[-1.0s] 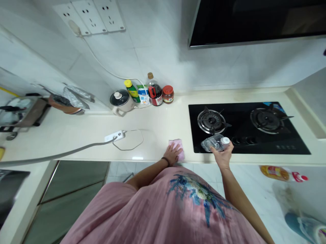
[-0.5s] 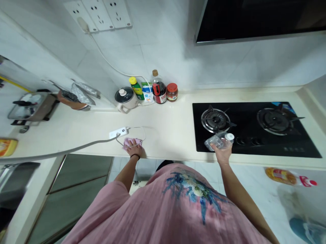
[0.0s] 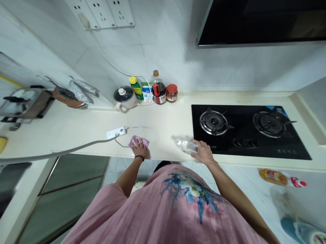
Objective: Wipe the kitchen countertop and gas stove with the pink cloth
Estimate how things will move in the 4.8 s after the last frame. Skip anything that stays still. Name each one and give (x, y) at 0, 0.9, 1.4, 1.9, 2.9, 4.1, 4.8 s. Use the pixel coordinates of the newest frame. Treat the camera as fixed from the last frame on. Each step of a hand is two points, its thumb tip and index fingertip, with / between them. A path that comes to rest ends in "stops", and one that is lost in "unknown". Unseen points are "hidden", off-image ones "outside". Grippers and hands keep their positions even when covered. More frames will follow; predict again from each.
pink cloth: (139, 142) (139, 142) (151, 142) (187, 145) (185, 147) (184, 101) (170, 109)
clear plastic bottle with white cap: (187, 146) (188, 147) (209, 142) (215, 144) stops
left hand: (144, 146)/(140, 140) (144, 146)/(140, 140) (155, 148)/(152, 139) (187, 155)/(192, 148) (185, 157)/(190, 150) (188, 105)/(187, 100) (174, 114)/(174, 108)
right hand: (193, 154)/(192, 143) (196, 155)/(193, 144) (204, 149)/(213, 139) (209, 148)/(221, 141) (208, 169)/(218, 161) (212, 177)/(216, 167) (210, 173)/(214, 163)

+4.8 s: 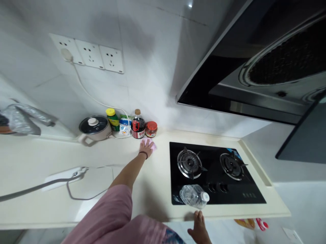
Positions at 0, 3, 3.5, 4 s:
pink cloth: (148, 144) (127, 165) (147, 181) (94, 193)
left hand: (152, 150)/(152, 143) (131, 174)/(132, 164) (149, 195)/(152, 183) (101, 204)/(101, 190)

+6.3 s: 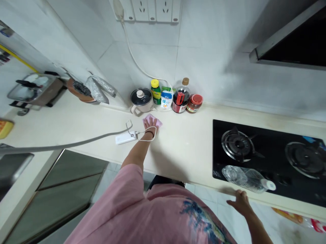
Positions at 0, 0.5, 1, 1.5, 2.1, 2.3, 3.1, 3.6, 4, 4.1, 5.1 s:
pink cloth: (153, 123) (153, 140) (152, 155) (203, 169) (160, 141) (161, 145) (200, 151) (243, 169) (237, 172) (228, 167) (162, 141)
clear plastic bottle with white cap: (247, 178) (247, 178) (247, 178) (247, 178) (247, 178) (248, 179) (268, 211) outside outside outside (221, 182)
left hand: (158, 126)/(156, 120) (156, 147)/(155, 138) (156, 162)/(155, 153) (203, 182)/(209, 174) (165, 147)/(162, 139) (167, 150)/(162, 142) (198, 159)/(203, 154) (238, 176)/(247, 175) (233, 179)/(243, 179) (224, 174)/(234, 173) (164, 148)/(163, 140)

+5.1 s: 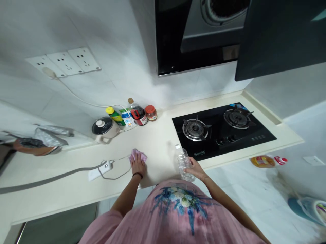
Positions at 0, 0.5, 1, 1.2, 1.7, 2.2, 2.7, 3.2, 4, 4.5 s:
pink cloth: (138, 156) (138, 156) (153, 155) (167, 155) (198, 143) (184, 142) (152, 143) (161, 153) (172, 139) (160, 126)
clear plastic bottle with white cap: (184, 163) (189, 159) (194, 154) (204, 157) (221, 169) (217, 156) (203, 147) (202, 150) stops
left hand: (142, 161)/(139, 154) (142, 161)/(140, 154) (155, 164)/(157, 156) (167, 160)/(172, 157) (197, 150)/(203, 147) (183, 147)/(187, 141) (158, 149)/(157, 144) (164, 162)/(164, 153) (174, 147)/(176, 140) (163, 130)/(162, 125)

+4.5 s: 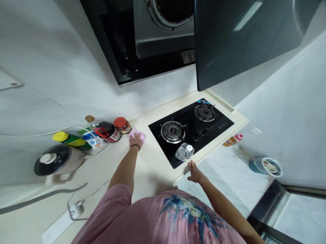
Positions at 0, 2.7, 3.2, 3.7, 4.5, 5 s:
pink cloth: (137, 136) (145, 154) (140, 164) (102, 179) (162, 169) (100, 211)
left hand: (141, 140)/(139, 134) (150, 159)/(149, 152) (144, 170)/(142, 161) (112, 180)/(106, 175) (167, 178)/(165, 167) (112, 210)/(104, 203)
right hand: (187, 181)/(188, 163) (191, 176)/(188, 163) stops

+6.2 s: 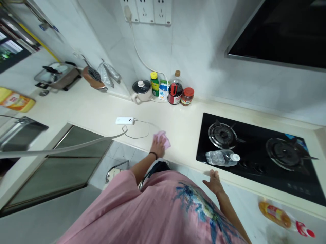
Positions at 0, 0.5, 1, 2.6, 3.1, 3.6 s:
pink cloth: (162, 140) (159, 131) (156, 124) (147, 108) (165, 124) (178, 148)

